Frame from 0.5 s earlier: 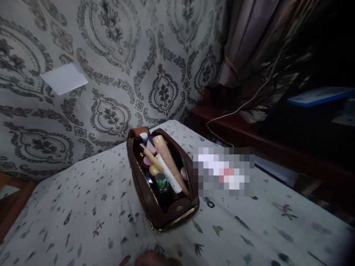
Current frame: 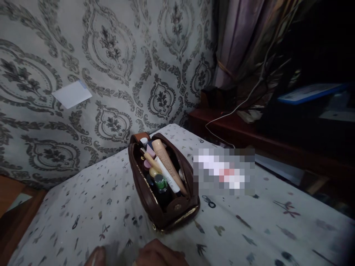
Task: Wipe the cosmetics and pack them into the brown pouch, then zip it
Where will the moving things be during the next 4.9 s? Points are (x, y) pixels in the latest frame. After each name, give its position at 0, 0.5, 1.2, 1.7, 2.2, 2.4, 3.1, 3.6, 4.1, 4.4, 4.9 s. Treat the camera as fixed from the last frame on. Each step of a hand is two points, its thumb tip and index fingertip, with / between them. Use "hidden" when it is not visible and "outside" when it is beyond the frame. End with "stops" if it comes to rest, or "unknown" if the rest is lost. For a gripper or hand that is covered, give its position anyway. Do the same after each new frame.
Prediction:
small yellow-lidded jar: hidden hidden (195, 200) (197, 200) (199, 201) (198, 200) (200, 187) (135, 150) (130, 143) (129, 143) (138, 145)

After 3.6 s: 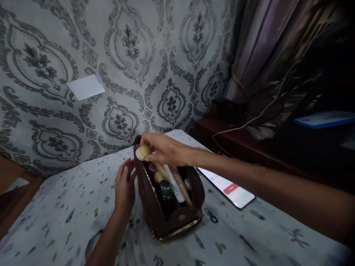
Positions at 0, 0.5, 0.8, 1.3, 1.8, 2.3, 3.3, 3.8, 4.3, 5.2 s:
small yellow-lidded jar: (143, 151) (138, 143) (138, 143) (146, 146) (144, 150) hidden hidden hidden hidden hidden
left hand: (129, 164)/(131, 159) (133, 166)/(135, 161) (133, 166)/(135, 162) (133, 166)/(135, 162) (134, 166)/(136, 162) (134, 166)/(136, 162) (139, 168)/(140, 162) stops
right hand: (147, 157)/(144, 149) (138, 145)/(142, 143) (138, 146)/(142, 143) (149, 152)/(145, 143) (146, 151)/(147, 150) (148, 151)/(147, 152) (155, 154)/(152, 160) (152, 155)/(149, 160) (153, 147)/(147, 152) (162, 145)/(167, 148)

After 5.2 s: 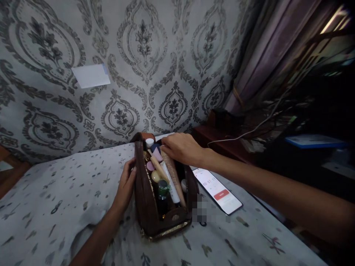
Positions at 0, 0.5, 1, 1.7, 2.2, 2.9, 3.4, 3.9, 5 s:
brown zip pouch: (165, 192) (165, 192) (165, 193) (166, 193) (165, 192) (163, 194) (162, 199) (163, 204) (161, 186)
left hand: (137, 166)/(138, 159) (136, 165)/(136, 156) (136, 165)/(135, 150) (149, 174)/(144, 154) (162, 181)/(149, 156) (159, 182)/(149, 158) (155, 180)/(148, 158) (170, 207)/(150, 167) (155, 230)/(170, 230)
right hand: (163, 145)/(167, 149) (158, 150)/(157, 154) (168, 141)/(164, 130) (163, 156)/(162, 143) (160, 174)/(161, 152) (156, 170)/(157, 152) (157, 176)/(153, 158) (158, 175)/(151, 158) (167, 181)/(163, 171)

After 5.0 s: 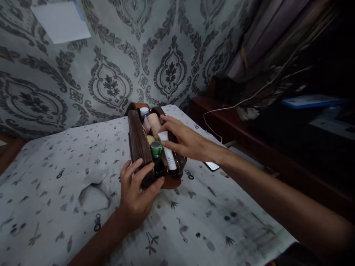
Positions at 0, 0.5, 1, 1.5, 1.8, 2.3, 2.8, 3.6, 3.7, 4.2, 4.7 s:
white cosmetic tube: (168, 152) (172, 147) (163, 160) (170, 157) (171, 163) (166, 163) (165, 161) (165, 160) (165, 161) (168, 154) hidden
left hand: (150, 181)/(163, 180) (153, 181)/(163, 179) (155, 181)/(161, 177) (157, 169)/(157, 154) (160, 177)/(163, 171) (157, 179)/(163, 176) (157, 179)/(161, 174) (156, 179)/(160, 175) (156, 180)/(161, 175) (162, 171)/(165, 174) unknown
right hand: (161, 142)/(157, 134) (166, 136)/(178, 133) (165, 147)/(170, 152) (179, 146)/(175, 145) (182, 164)/(180, 160) (174, 172)/(171, 175) (182, 172)/(167, 169) (180, 173)/(171, 168) (179, 173)/(171, 169) (176, 168)/(166, 166) (175, 171)/(162, 164)

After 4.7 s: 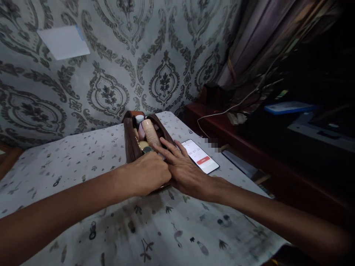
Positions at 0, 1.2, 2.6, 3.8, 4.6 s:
brown zip pouch: (149, 150) (151, 157) (150, 161) (152, 162) (153, 161)
white cosmetic tube: hidden (155, 154) (159, 173) stops
right hand: (168, 175)/(157, 168) (152, 145)/(143, 137) (147, 157)/(148, 152) (143, 153)/(136, 125) (143, 155)/(132, 138)

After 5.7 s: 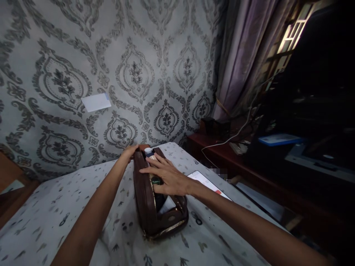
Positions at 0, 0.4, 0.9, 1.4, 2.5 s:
left hand: (142, 143)/(140, 147) (147, 146)/(144, 146) (147, 142)/(146, 142) (149, 145)/(147, 142) (146, 159)/(152, 152)

